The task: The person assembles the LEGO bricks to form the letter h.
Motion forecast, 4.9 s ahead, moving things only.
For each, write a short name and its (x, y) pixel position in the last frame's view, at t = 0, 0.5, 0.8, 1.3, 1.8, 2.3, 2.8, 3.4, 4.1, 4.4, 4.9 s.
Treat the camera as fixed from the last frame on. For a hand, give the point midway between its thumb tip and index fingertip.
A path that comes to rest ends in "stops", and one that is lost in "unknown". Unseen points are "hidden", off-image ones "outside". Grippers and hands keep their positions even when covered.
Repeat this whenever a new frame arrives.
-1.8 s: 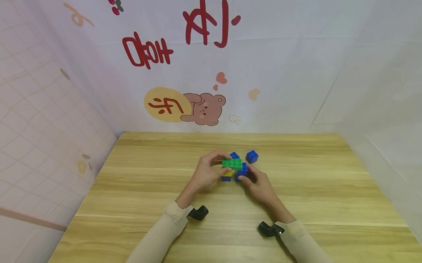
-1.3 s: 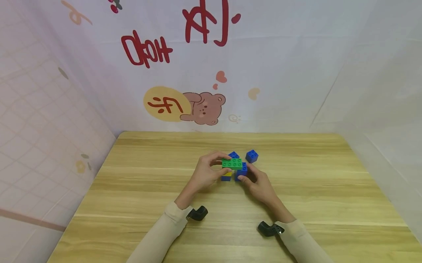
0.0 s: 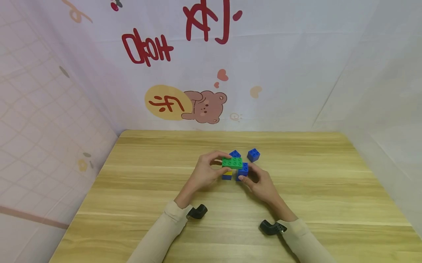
right hand: (240, 172) (240, 172) (241, 169) (240, 166) (240, 167) (240, 167) (240, 167) (260, 161) (255, 155) (253, 155) (252, 155)

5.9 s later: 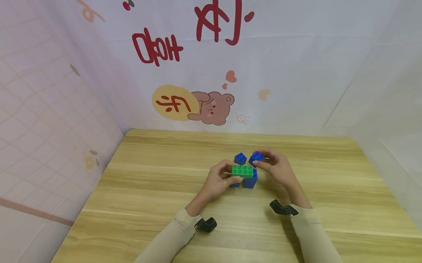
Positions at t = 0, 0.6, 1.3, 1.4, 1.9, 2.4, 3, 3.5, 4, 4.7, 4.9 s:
blue square LEGO brick: (256, 158) (252, 156) (247, 158) (246, 158) (240, 162) (239, 164) stops
right hand: (256, 157) (252, 155) (247, 157) (246, 157) (239, 161) (237, 163) (238, 164) (238, 165) (239, 165) (244, 161) (250, 156)

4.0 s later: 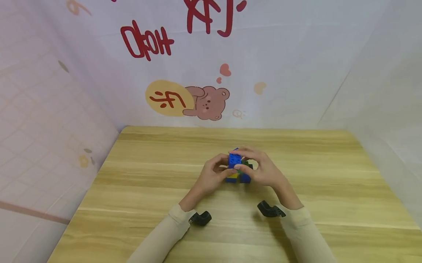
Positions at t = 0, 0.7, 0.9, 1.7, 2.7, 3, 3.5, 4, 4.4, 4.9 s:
blue square LEGO brick: (233, 153) (233, 153) (233, 153) (233, 153) (236, 157) (240, 158) (243, 157) (242, 156) stops
right hand: (234, 161) (240, 157) (245, 152) (246, 153) (241, 159) (244, 161) (246, 159) (244, 156) stops

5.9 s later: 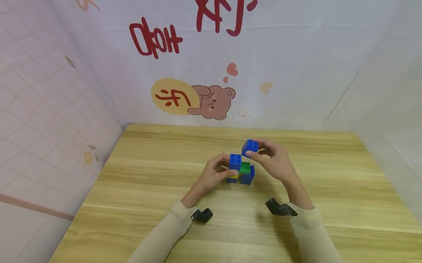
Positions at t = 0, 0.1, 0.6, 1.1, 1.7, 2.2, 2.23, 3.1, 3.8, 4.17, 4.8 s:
blue square LEGO brick: (250, 148) (249, 148) (242, 150) (238, 152) (238, 152) (238, 152) (238, 152) (237, 153) (237, 154) (238, 153) (235, 151)
right hand: (249, 148) (248, 148) (240, 152) (236, 154) (235, 153) (235, 154) (235, 153) (234, 155) (233, 155) (235, 157) (241, 165)

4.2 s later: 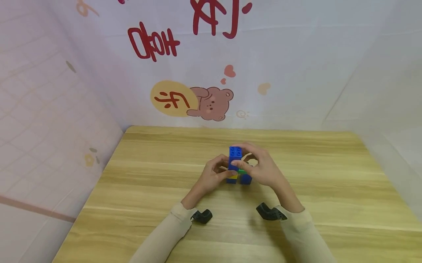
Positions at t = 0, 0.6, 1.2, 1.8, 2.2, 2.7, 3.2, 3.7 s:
long green LEGO brick: (241, 172) (241, 165) (238, 164) (235, 162) stops
blue square LEGO brick: (233, 166) (232, 163) (229, 160) (229, 156) stops
blue square LEGO brick: (235, 153) (233, 152) (230, 148) (231, 143) (231, 140) (230, 140) (230, 142) (230, 144)
left hand: (235, 169) (234, 166) (231, 164) (230, 162) (230, 160) (230, 163) (230, 166) (228, 168)
right hand: (232, 157) (239, 165) (240, 169) (240, 166) (241, 164) (242, 167) stops

